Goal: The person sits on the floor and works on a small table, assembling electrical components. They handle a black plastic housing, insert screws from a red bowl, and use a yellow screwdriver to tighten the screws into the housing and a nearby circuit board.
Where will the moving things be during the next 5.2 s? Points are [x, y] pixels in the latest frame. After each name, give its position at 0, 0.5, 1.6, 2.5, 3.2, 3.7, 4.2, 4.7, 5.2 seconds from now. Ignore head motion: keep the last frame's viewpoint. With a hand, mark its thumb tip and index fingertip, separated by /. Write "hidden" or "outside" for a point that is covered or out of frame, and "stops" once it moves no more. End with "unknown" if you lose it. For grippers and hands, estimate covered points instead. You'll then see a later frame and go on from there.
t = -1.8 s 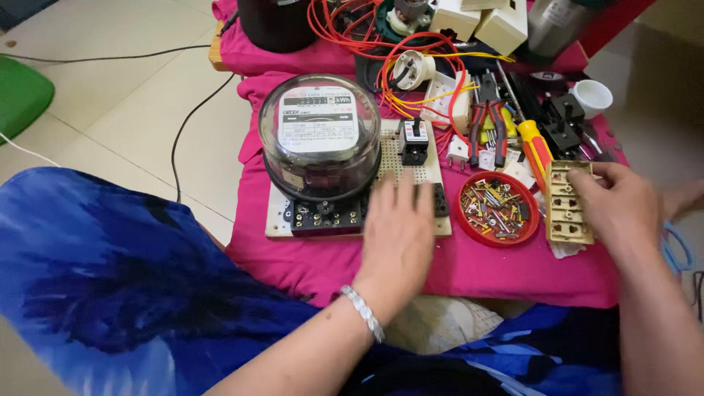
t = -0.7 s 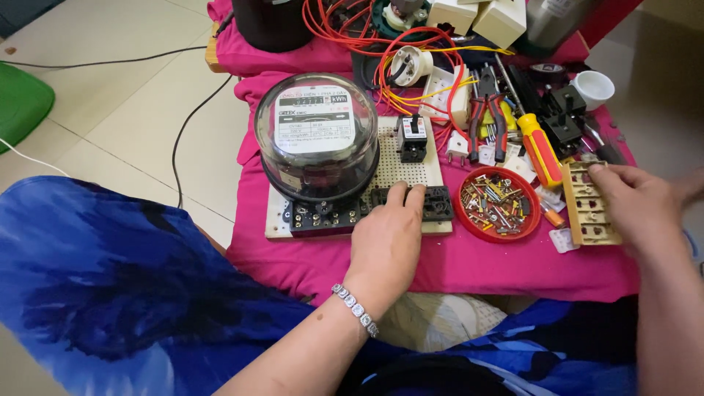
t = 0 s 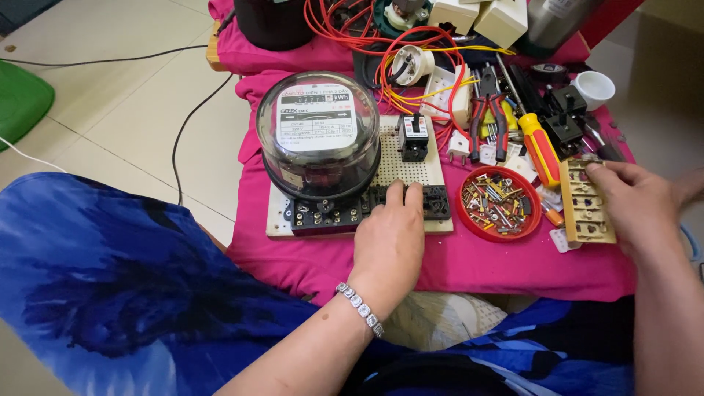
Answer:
beige plastic socket cover: [587, 201] [587, 201] [587, 201] [587, 200] [563, 194] [566, 205] [611, 141] [591, 162] [593, 162]
black plastic socket housing: [409, 202] [409, 199] [411, 202] [415, 190] [413, 196] [412, 197] [413, 193] stops
left hand: [411, 217]/[411, 195] [415, 224]/[415, 177] [414, 216]/[415, 186] [417, 203]/[417, 190] [432, 224]/[432, 180] [437, 226]/[444, 188] [442, 228]/[452, 197] [441, 231]/[454, 199] [446, 227]/[442, 219]
right hand: [596, 168]/[610, 171] [601, 168]/[616, 170] [594, 171]/[605, 173] [596, 168]/[609, 171] [591, 167]/[599, 157] [573, 172]/[577, 162] [640, 163]/[643, 166] [621, 177]/[636, 179] [462, 191]/[467, 162]

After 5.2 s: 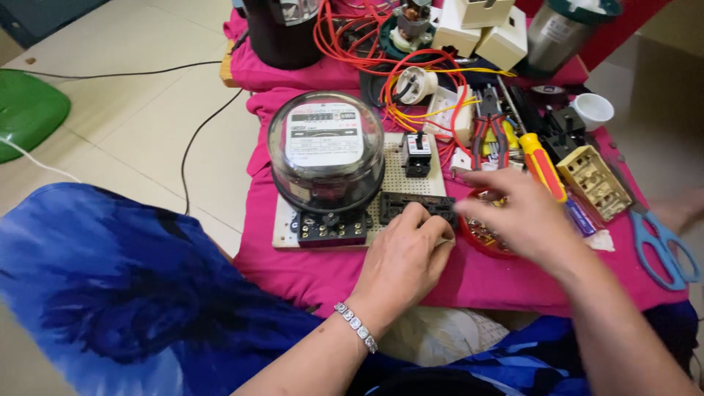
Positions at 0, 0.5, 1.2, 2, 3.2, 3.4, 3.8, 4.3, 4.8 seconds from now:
black plastic socket housing: [418, 210] [425, 207] [437, 209] [411, 217] stops
left hand: [446, 244]/[443, 236] [417, 266]/[415, 260] [414, 272]/[401, 276] [414, 262]/[406, 266] [446, 285]/[439, 270] [443, 275]/[440, 258] [447, 271]/[442, 256] [446, 276]/[441, 254] [444, 277]/[442, 256]
right hand: [462, 209]/[467, 181] [437, 227]/[447, 197] [454, 229]/[457, 197] [429, 239]/[429, 200] [435, 236]/[426, 197] [433, 234]/[424, 196] [433, 233]/[422, 196] [433, 231]/[426, 195] [442, 238]/[434, 186]

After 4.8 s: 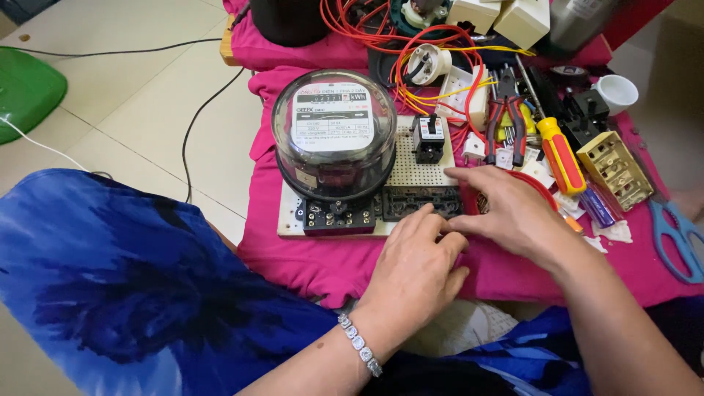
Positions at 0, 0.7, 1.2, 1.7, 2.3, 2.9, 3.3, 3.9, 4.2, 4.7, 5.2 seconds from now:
left hand: [459, 271]/[457, 248] [456, 268]/[456, 246] [476, 251]/[476, 238] [482, 252]/[487, 233] [463, 255]/[473, 218] [463, 258]/[473, 216] [463, 262]/[473, 217] [460, 258]/[469, 217] [458, 260]/[465, 218] [464, 265]/[467, 217] [466, 268]/[467, 218]
right hand: [457, 228]/[449, 173] [458, 226]/[459, 187] [464, 226]/[465, 189] [478, 231]/[469, 196] [471, 224]/[465, 186] stops

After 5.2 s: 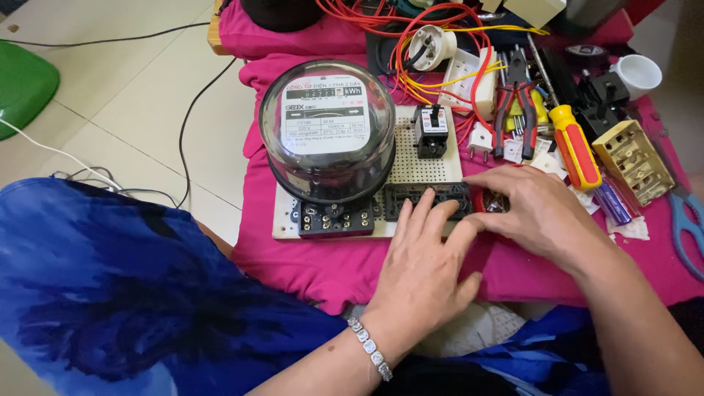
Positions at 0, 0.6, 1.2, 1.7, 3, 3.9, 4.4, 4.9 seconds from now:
left hand: [472, 274]/[474, 221] [471, 272]/[474, 221] [474, 273]/[476, 220] [474, 274]/[479, 219] [471, 270]/[476, 220] [470, 269]/[475, 218] [475, 256]/[476, 218] [469, 257]/[474, 225]

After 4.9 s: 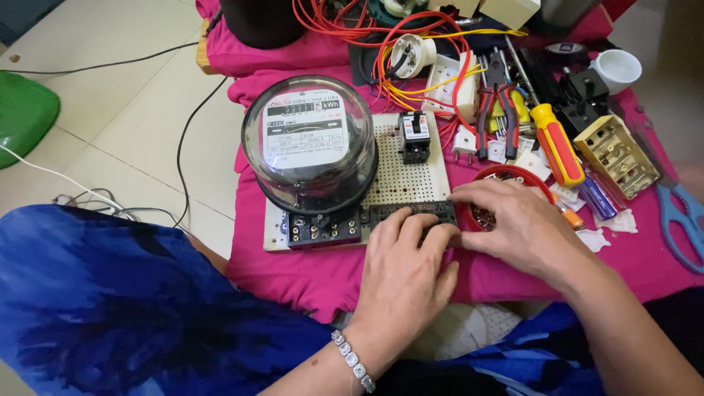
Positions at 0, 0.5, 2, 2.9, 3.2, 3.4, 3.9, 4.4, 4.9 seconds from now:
left hand: [449, 264]/[451, 232] [448, 267]/[451, 220] [449, 265]/[448, 219] [448, 268]/[447, 217] [451, 268]/[448, 218] [452, 268]/[450, 219] [420, 231]/[429, 185] [422, 228]/[425, 189] [423, 227]/[425, 191]
right hand: [465, 240]/[454, 198] [462, 229]/[453, 189] [460, 229]/[453, 191] [460, 228]/[454, 187] [462, 229]/[455, 188] [462, 230]/[456, 189] [453, 232]/[452, 189] stops

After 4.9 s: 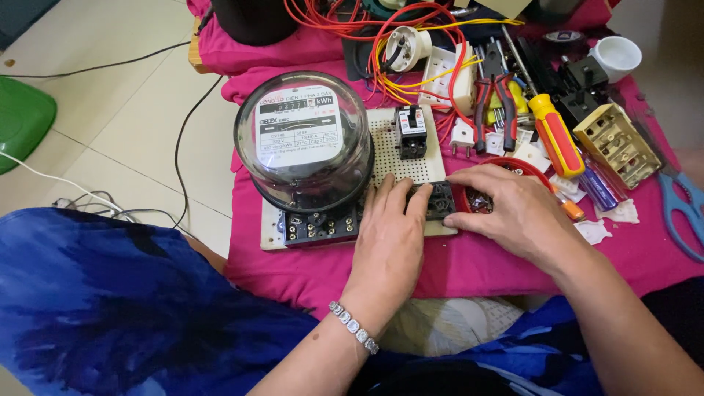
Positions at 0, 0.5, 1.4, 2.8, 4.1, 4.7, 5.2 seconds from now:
right hand: [452, 223]/[452, 181] [454, 226]/[454, 182] [556, 204]/[551, 195] [568, 204]/[544, 201] [574, 200]/[537, 178] [577, 191]/[538, 188] [572, 193]/[543, 190]

